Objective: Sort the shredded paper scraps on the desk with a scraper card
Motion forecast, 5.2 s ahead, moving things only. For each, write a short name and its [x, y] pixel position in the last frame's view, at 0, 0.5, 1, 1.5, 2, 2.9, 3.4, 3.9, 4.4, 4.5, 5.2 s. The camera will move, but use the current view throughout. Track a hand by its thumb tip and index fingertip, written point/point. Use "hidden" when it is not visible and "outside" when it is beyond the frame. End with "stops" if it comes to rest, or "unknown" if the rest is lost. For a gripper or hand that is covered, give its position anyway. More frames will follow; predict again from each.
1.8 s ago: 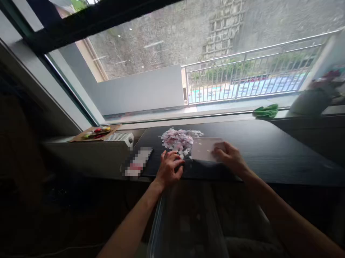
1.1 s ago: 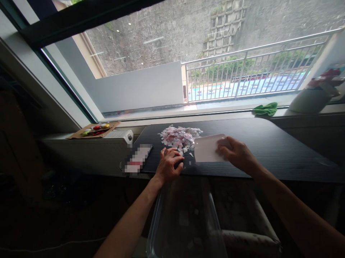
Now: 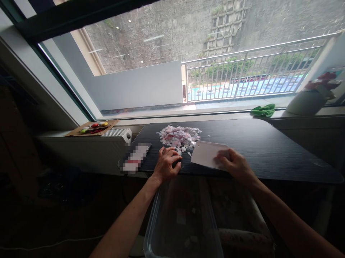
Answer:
white scraper card: [209, 155] [207, 159] [208, 160] [205, 158] [205, 142] [205, 144] [216, 146] [220, 146] [229, 158] [231, 158] [207, 149]
right hand: [217, 155]/[218, 155] [216, 160]/[216, 160] [216, 160]/[217, 160] [214, 158]/[216, 158] [213, 144]/[214, 143] [217, 144]/[216, 143] [226, 145]/[226, 145] [227, 147]/[227, 146] [235, 157]/[234, 155] [237, 157]/[236, 156] [216, 150]/[217, 148]

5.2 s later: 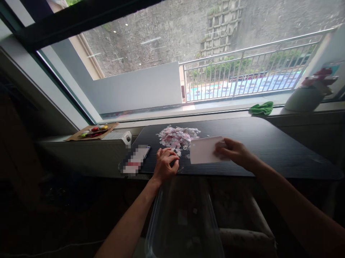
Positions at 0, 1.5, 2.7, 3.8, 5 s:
white scraper card: [206, 150] [203, 154] [203, 147] [200, 160] [200, 145]
right hand: [215, 150]/[216, 148] [210, 153]/[211, 152] [208, 149]/[209, 147] [206, 158]/[205, 157] [207, 147]/[208, 147]

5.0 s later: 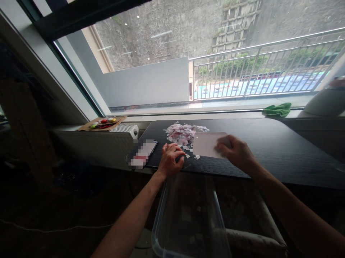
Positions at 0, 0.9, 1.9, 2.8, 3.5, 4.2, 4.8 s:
white scraper card: [209, 144] [233, 151] [249, 161] [206, 143] [210, 148] [200, 149] [213, 146]
right hand: [216, 146]/[217, 146] [241, 152]/[241, 150] [256, 161]/[255, 158] [212, 145]/[214, 145] [217, 148]/[218, 149] [211, 149]/[211, 148] [218, 147]/[218, 145]

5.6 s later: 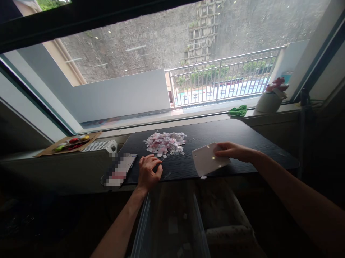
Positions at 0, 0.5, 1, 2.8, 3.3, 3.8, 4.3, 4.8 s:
white scraper card: [209, 159] [219, 177] hidden hidden hidden [226, 173] [193, 143] [190, 146]
right hand: [214, 156]/[213, 155] [224, 173]/[227, 174] unknown

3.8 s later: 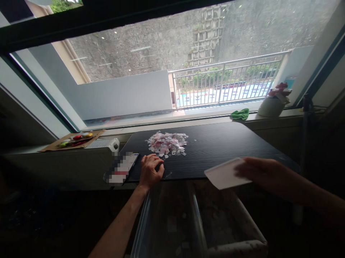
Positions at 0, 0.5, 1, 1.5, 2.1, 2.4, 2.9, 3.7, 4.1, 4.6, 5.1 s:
white scraper card: [226, 174] [195, 144] [191, 147] [187, 159] [195, 149] [194, 147] [191, 145] [185, 157] [183, 157] [185, 157] [183, 152]
right hand: [235, 173]/[235, 175] [201, 141]/[200, 139] [197, 145]/[197, 143] [193, 155]/[192, 153] [201, 149]/[201, 147] [200, 146]/[201, 145] [194, 145]/[196, 143] [190, 153]/[189, 151] [189, 155]/[188, 152] [190, 154]/[189, 151] [187, 150]/[188, 147]

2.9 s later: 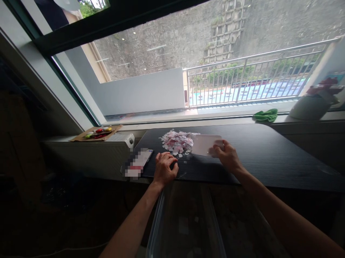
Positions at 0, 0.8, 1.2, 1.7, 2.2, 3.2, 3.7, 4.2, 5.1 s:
white scraper card: [207, 145] [200, 158] [198, 158] [200, 158] [199, 153] [193, 160] [192, 164] [198, 158] [195, 160]
right hand: [211, 146]/[213, 145] [206, 154]/[205, 153] [205, 156]/[204, 154] [206, 155]/[205, 152] [203, 150]/[204, 148] [198, 157]/[198, 154] [198, 159]/[198, 155] [203, 155]/[204, 152] [201, 159]/[201, 156]

